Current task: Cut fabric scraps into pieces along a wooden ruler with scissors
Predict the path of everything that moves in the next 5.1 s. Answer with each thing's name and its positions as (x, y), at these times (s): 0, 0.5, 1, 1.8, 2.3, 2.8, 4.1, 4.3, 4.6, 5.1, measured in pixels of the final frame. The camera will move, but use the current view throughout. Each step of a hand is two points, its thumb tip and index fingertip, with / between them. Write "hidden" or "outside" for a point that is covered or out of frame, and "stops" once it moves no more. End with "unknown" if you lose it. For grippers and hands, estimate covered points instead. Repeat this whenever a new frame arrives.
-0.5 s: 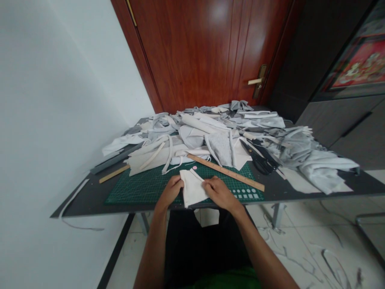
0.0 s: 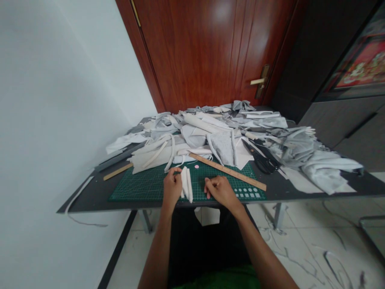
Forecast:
small cream fabric scrap: (186, 184) (195, 184) (206, 183) (245, 143) hidden hidden (250, 142) stops
light grey fabric piece with curled edges: (223, 147) (223, 147) (223, 147) (223, 147) (229, 143) (220, 154) (193, 185) (194, 185) (197, 183) (201, 181)
long wooden ruler: (227, 171) (227, 171) (227, 171) (227, 171) (227, 171) (227, 171) (227, 171) (227, 171) (228, 160) (234, 167)
left hand: (179, 174)/(182, 171) (198, 183)/(192, 167) (187, 179)/(187, 169) (186, 179)/(191, 174) (204, 185)/(213, 183) (218, 161)/(218, 155) (170, 175)/(169, 171) (180, 174)/(182, 167) (208, 188)/(214, 176) (214, 182)/(211, 168)
right hand: (204, 179)/(206, 195) (195, 187)/(200, 186) (209, 175)/(215, 188) (248, 141)/(248, 141) (242, 128)/(242, 136) (228, 130)/(226, 136) (216, 177)/(211, 175) (215, 181)/(214, 178) (233, 172)/(229, 171) (249, 181)/(248, 179)

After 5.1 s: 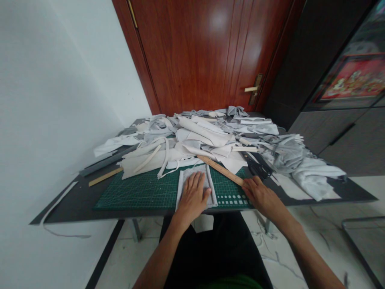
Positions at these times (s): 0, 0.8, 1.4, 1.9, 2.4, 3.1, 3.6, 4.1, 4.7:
long wooden ruler: (229, 175) (206, 202) (205, 204) (205, 204) (205, 211) (205, 212) stops
left hand: (209, 189)/(206, 174) (195, 190)/(197, 176) (195, 193)/(199, 179) (200, 185)/(201, 176) (201, 188)/(205, 178) (201, 189)/(205, 178) stops
right hand: (243, 188)/(243, 186) (213, 232)/(212, 208) (204, 233)/(202, 208) (205, 231)/(203, 206) (209, 201)/(207, 193) (219, 187)/(214, 182) (220, 170)/(216, 168) (210, 159)/(209, 149) (218, 128)/(221, 123)

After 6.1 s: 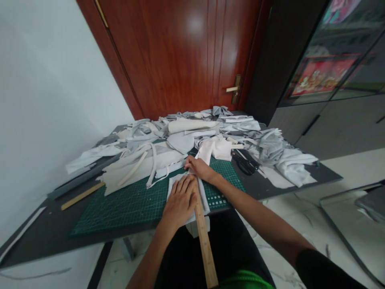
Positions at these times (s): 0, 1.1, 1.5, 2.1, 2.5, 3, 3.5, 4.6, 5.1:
long wooden ruler: (201, 223) (201, 218) (202, 218) (203, 217) (203, 217) (203, 217) (202, 215) stops
right hand: (186, 163)/(185, 164) (200, 172)/(197, 176) (197, 168)/(200, 171) (195, 166)/(199, 166) (194, 170)/(198, 169) (194, 175)/(197, 175) (196, 181)/(199, 180) (200, 197)/(202, 201) (208, 219)/(210, 222)

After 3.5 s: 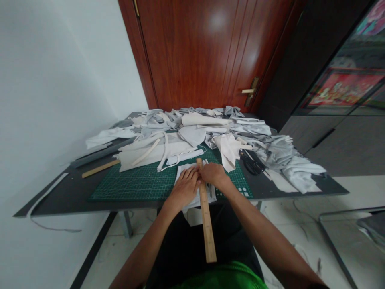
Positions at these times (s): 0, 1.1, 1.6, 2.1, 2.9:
right hand: (202, 172)/(204, 172) (205, 186)/(206, 190) (211, 206)/(212, 210) (224, 169)/(228, 175) (219, 172)/(219, 173)

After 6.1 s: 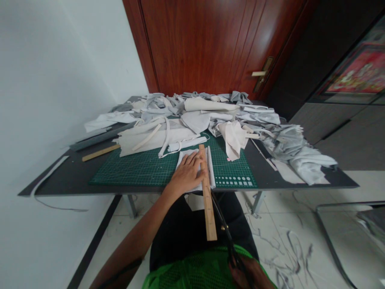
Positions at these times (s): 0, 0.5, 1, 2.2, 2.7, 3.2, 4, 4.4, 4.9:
left hand: (204, 171)/(203, 163) (204, 171)/(203, 162) (204, 171)/(203, 162) (209, 171)/(204, 162) (215, 176)/(219, 178) (217, 174)/(214, 178) stops

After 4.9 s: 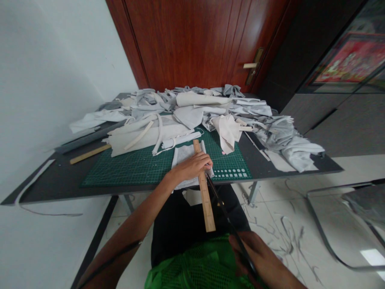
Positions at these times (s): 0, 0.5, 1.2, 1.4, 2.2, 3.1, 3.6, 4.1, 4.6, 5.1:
right hand: (229, 233)/(235, 257) (227, 239)/(228, 241) (233, 238)/(234, 236) (234, 234)/(238, 236) (237, 233)/(245, 240) (227, 235)/(245, 250) (225, 223)/(238, 235) (231, 220)/(238, 239) (232, 244)/(241, 264) (228, 240)/(227, 238)

